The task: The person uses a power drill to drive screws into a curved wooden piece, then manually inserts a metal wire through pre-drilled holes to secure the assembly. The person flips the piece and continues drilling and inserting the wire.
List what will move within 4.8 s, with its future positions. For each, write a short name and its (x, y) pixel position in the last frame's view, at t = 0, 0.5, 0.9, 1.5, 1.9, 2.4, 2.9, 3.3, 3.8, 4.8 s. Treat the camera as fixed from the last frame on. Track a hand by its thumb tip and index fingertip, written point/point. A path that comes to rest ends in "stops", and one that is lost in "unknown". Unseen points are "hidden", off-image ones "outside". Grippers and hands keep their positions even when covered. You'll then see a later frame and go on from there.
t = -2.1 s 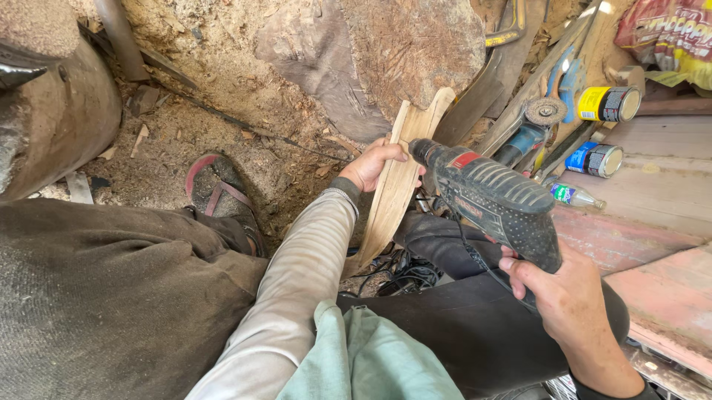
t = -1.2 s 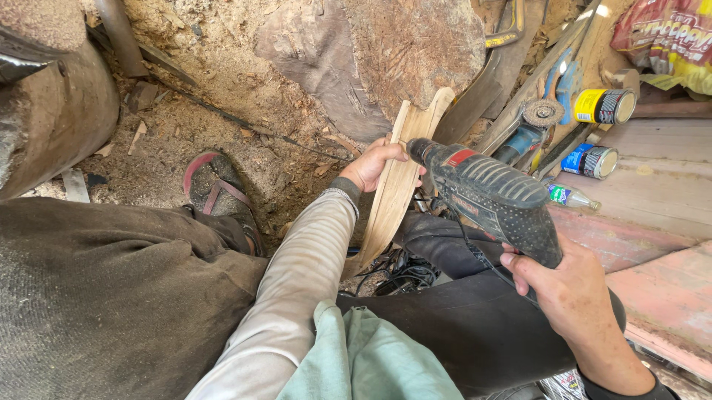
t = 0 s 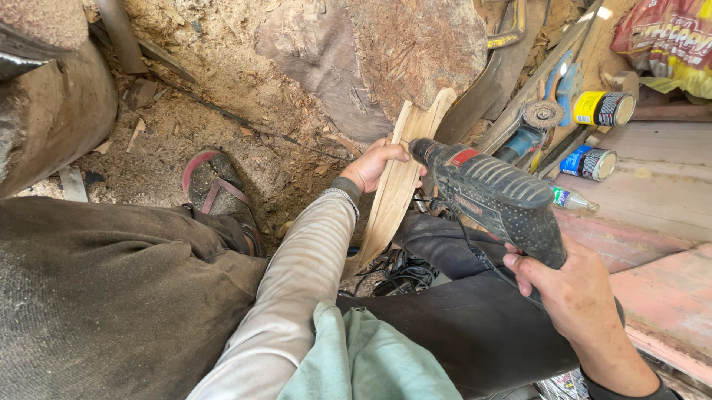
dark blue-gray power drill: (494, 196) (495, 192) (496, 192) (497, 192) (484, 190) (509, 171) (516, 170) (511, 171) stops
right hand: (518, 263)/(512, 248) (522, 259)/(514, 246) (523, 259)/(515, 245) (522, 259)/(516, 246) (505, 251)/(503, 247) (518, 225)/(534, 236) (529, 221)/(544, 238) (525, 222)/(539, 235) (523, 224)/(538, 241) (524, 224)/(534, 239)

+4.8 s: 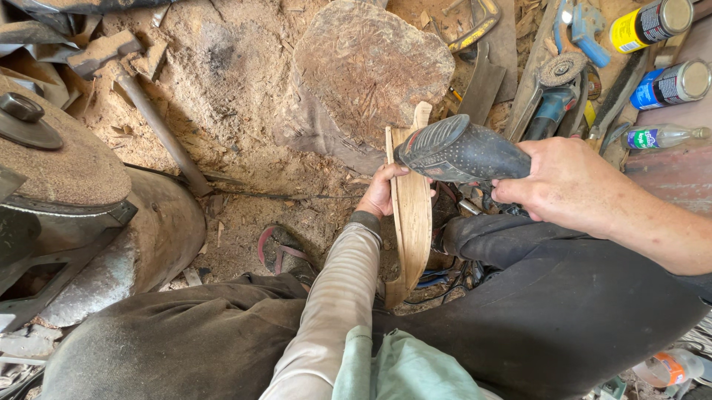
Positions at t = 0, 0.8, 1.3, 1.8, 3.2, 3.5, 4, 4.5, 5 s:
right hand: (491, 190)/(515, 199) (494, 179)/(507, 185) (494, 186)/(488, 183) (490, 187)/(495, 187) (493, 188)/(502, 188) (498, 186)/(519, 186) (490, 180)/(500, 182) (487, 180)/(498, 186) (489, 184)/(506, 188)

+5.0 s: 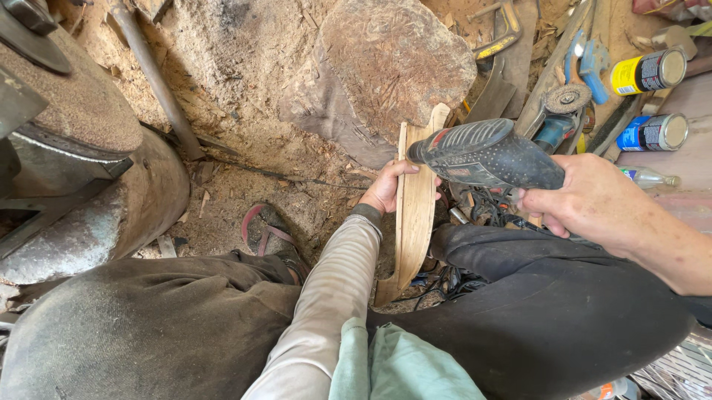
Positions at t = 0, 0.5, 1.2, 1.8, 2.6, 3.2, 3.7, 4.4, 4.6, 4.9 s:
dark blue-gray power drill: (487, 156) (482, 156) (478, 158) (477, 158) (474, 159) (471, 158) (470, 159) stops
right hand: (515, 198)/(529, 205) (508, 198)/(522, 204) (503, 197)/(523, 206) (506, 198)/(517, 204) (504, 201)/(518, 209) (503, 199)/(508, 208) (504, 201)/(518, 211) (505, 202)/(522, 210) (502, 202)/(521, 215) (501, 205)/(510, 214)

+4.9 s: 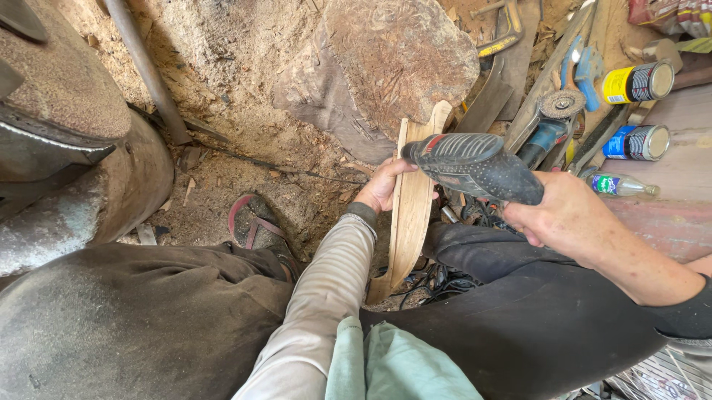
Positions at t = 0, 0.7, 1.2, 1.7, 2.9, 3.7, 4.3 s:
dark blue-gray power drill: (473, 166) (488, 169) (706, 135) outside (439, 75) stops
curved wooden piece: (413, 202) (416, 206) (467, 152) (453, 156) (435, 133) (358, 253) (473, 243)
left hand: (414, 164)/(429, 158) (417, 167)/(435, 161) (453, 188)/(447, 134) (467, 170)/(463, 112) (467, 90)/(423, 37) (376, 268)/(357, 165) (516, 253)/(459, 189)
right hand: (505, 211)/(514, 220) (524, 218)/(523, 225) (706, 240)/(684, 213) outside (446, 115)/(427, 126) (498, 293)/(491, 294) (438, 248)/(436, 245)

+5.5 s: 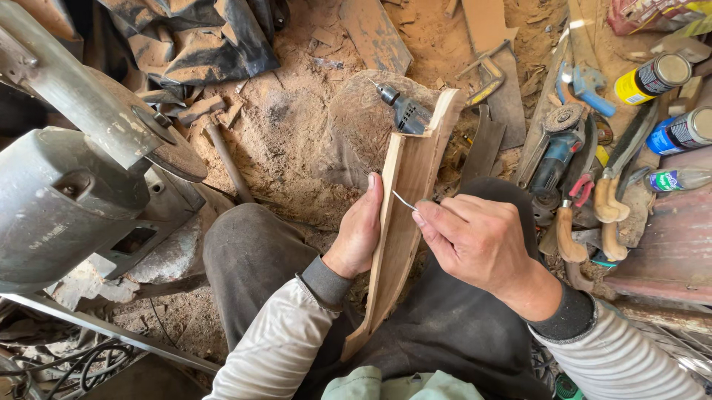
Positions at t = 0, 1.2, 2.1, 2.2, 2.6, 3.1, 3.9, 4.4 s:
curved wooden piece: (403, 217) (409, 221) (409, 224) (410, 225) (410, 227) (416, 232) (413, 224) (414, 225)
thin metal wire: (405, 202) (418, 209) (419, 212) (419, 211) (422, 211) (429, 216) stops
left hand: (370, 178)/(413, 183) (388, 189)/(417, 175) (390, 190)/(429, 187) (390, 190)/(429, 189) (393, 192)/(430, 188) (399, 193)/(440, 200) (404, 204)/(427, 173) (401, 203)/(423, 177)
right hand: (419, 216)/(420, 207) (426, 219)/(428, 214) (428, 224)/(427, 219) (430, 224)/(426, 221) (434, 222)/(426, 222) (441, 229)/(435, 225) (444, 243)/(439, 234) (444, 234)/(438, 220)

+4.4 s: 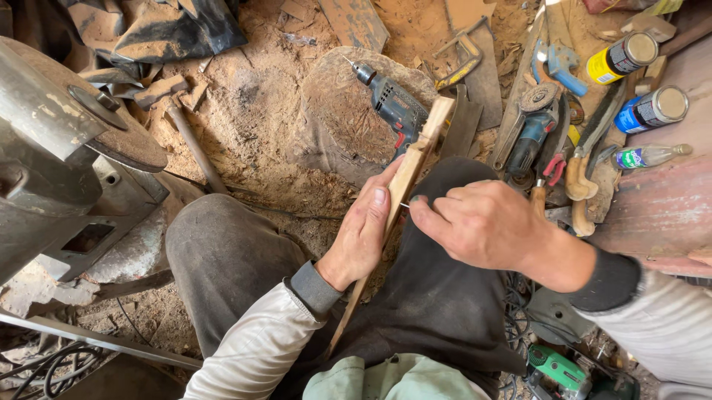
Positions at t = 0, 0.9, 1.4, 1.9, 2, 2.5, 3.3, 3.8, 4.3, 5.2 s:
curved wooden piece: (393, 211) (367, 203) (352, 200) (355, 163) (370, 150) (387, 132) (366, 170) (370, 176) (374, 181) (373, 184)
thin metal wire: (406, 206) (417, 180) (403, 159) (405, 113) (420, 110) (402, 137) (387, 147) (409, 169) (411, 177) (409, 180)
left hand: (380, 189)/(401, 160) (348, 165)/(379, 148) (322, 146)/(372, 142) (322, 101)/(377, 116) (345, 91)/(391, 95) (373, 111)/(392, 86) (363, 146)/(351, 110) (385, 177)/(365, 118) (390, 182)/(379, 124) (387, 181)/(375, 128)
right hand: (424, 220)/(418, 205) (413, 331)/(409, 301) outside (435, 257)/(432, 187) (431, 138)/(439, 84) (412, 144)/(406, 150) (400, 144)/(396, 159) (419, 170)/(438, 179) (422, 184)/(440, 198) (413, 176)/(442, 180)

